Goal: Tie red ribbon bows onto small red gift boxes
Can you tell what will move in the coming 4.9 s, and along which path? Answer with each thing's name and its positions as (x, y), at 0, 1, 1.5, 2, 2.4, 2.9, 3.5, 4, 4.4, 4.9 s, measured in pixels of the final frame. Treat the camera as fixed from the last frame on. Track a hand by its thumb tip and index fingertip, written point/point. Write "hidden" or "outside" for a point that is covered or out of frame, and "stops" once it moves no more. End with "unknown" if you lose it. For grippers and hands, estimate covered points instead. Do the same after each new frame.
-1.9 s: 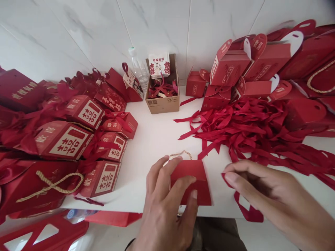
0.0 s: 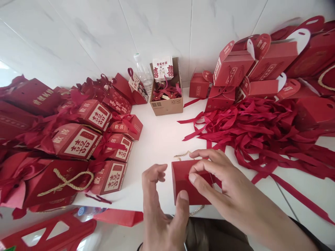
small red gift box with rope handles: (192, 182) (189, 183) (192, 180) (196, 181) (197, 182) (196, 181) (196, 183) stops
red satin ribbon: (219, 183) (240, 176) (198, 178) (204, 178) (202, 178) (196, 178) (196, 180) (192, 180) (195, 181) (198, 179)
left hand: (178, 184)/(168, 168) (168, 182)/(166, 172) (147, 168)/(147, 176) (151, 180)/(156, 190) (172, 179)/(174, 171) (160, 171)/(157, 179) (178, 180)/(178, 187) (158, 176)/(157, 172) (169, 175)/(171, 174) (184, 178)/(190, 176)
right hand: (193, 174)/(190, 181) (179, 174)/(179, 184) (199, 177)/(196, 160) (223, 182)/(216, 175) (221, 177)/(221, 188) (216, 175)/(219, 188) (208, 182)/(208, 186) (220, 185)/(223, 190) (225, 182)/(221, 177) (225, 171)/(218, 171)

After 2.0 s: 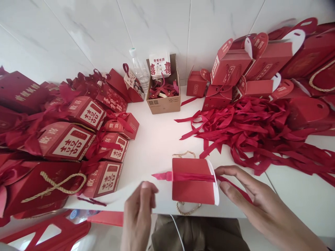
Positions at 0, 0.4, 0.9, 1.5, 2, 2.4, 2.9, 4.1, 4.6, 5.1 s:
small red gift box with rope handles: (194, 181) (195, 182) (194, 182) (194, 184) (195, 184) (196, 184) (197, 184) (203, 186) (209, 189) (208, 195)
red satin ribbon: (202, 178) (200, 179) (194, 179) (194, 180) (190, 180) (193, 181) (196, 179) (205, 183) (215, 176) (196, 167)
left hand: (148, 180)/(153, 191) (170, 180)/(172, 171) (158, 172)/(154, 180) (176, 181)/(176, 188) (155, 178)/(154, 173) (167, 176)/(169, 174) (182, 179)/(188, 176) (178, 180)/(180, 182) (203, 175)/(208, 179) (202, 169)/(206, 185)
right hand: (221, 182)/(213, 174) (220, 177)/(219, 188) (214, 176)/(217, 188) (206, 182)/(206, 186) (218, 185)/(221, 190) (223, 182)/(218, 177) (223, 170)/(215, 171) (245, 174)/(244, 160) (235, 171)/(236, 166) (212, 176)/(196, 152)

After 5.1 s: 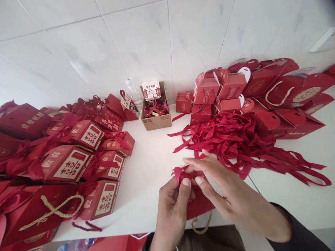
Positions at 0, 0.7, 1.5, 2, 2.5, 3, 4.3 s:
small red gift box with rope handles: (196, 198) (197, 193) stops
red satin ribbon: (185, 175) (203, 189) (193, 188) (192, 184) (194, 184) (191, 190) (190, 188)
left hand: (190, 177)/(196, 191) (197, 183)/(200, 187) (185, 183)/(194, 187) (188, 183)/(191, 183) (186, 188)/(191, 183) (181, 198)/(186, 194) (187, 192)/(188, 195)
right hand: (198, 181)/(183, 162) (211, 182)/(206, 186) (194, 177)/(195, 184) (198, 173)/(200, 180) (209, 175)/(218, 183) (210, 182)/(214, 184) (200, 178)/(206, 191)

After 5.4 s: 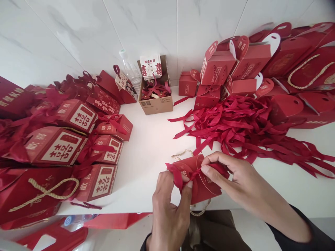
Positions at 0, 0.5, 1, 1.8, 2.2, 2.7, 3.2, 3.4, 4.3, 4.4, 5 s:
left hand: (185, 181)/(188, 184) (185, 185)/(189, 188) (185, 184)/(189, 187) (186, 184)/(191, 183) (181, 182)/(185, 182) (187, 183)/(192, 180) (187, 177)/(193, 181) (189, 176)/(194, 183) (185, 176)/(192, 184) (186, 176)/(190, 182) (178, 185)/(185, 176)
right hand: (201, 167)/(205, 175) (203, 169)/(206, 172) (206, 169)/(207, 176) (203, 164)/(204, 171) (203, 163)/(206, 169) (209, 170)/(214, 179) (207, 169)/(206, 167) (205, 167)/(205, 168) (204, 167)/(206, 174) (204, 168)/(206, 172) (205, 170)/(204, 176)

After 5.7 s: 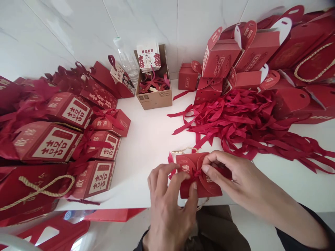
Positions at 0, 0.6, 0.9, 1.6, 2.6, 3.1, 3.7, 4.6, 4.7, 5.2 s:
small red gift box with rope handles: (198, 176) (195, 175) (196, 174) (194, 175) (194, 175) (194, 174) (192, 174) stops
red satin ribbon: (196, 174) (195, 174) (195, 171) (192, 172) (193, 171) (193, 172) (192, 169) (192, 169) (192, 170) (189, 169)
left hand: (184, 181)/(188, 177) (182, 178)/(186, 185) (183, 178)/(187, 184) (176, 173)/(180, 177) (185, 168)/(189, 177) (183, 177)/(187, 183) (180, 175)/(185, 174) (180, 175)/(182, 165) (178, 176)/(182, 167) (145, 177)/(146, 183)
right hand: (203, 165)/(206, 173) (201, 165)/(205, 174) (203, 163)/(206, 174) (204, 164)/(207, 173) (201, 165)/(206, 175) (201, 165)/(206, 174) (201, 164)/(205, 172) (203, 164)/(202, 168) (205, 163)/(206, 169) (229, 171)/(229, 178)

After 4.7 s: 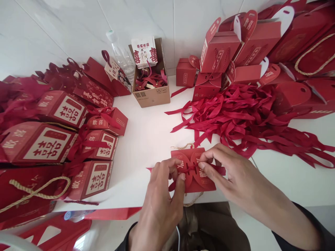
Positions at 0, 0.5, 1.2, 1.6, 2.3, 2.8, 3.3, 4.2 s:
small red gift box with rope handles: (192, 170) (190, 171) (187, 155) (184, 160) (186, 165) (187, 166) stops
red satin ribbon: (191, 168) (188, 168) (186, 150) (183, 153) (186, 147) (185, 148) (180, 147) (181, 151)
left hand: (177, 174)/(181, 165) (143, 177)/(144, 183) (165, 154)/(167, 148) (159, 146)/(166, 153) (170, 135)/(174, 144) (176, 144)/(176, 158) (180, 152)/(182, 150) (176, 148)/(178, 151)
right hand: (204, 162)/(205, 167) (228, 169)/(229, 176) (223, 138)/(219, 150) (213, 129)/(210, 139) (197, 139)/(194, 141) (201, 148)/(197, 155) (189, 146)/(178, 145) (190, 148)/(184, 148)

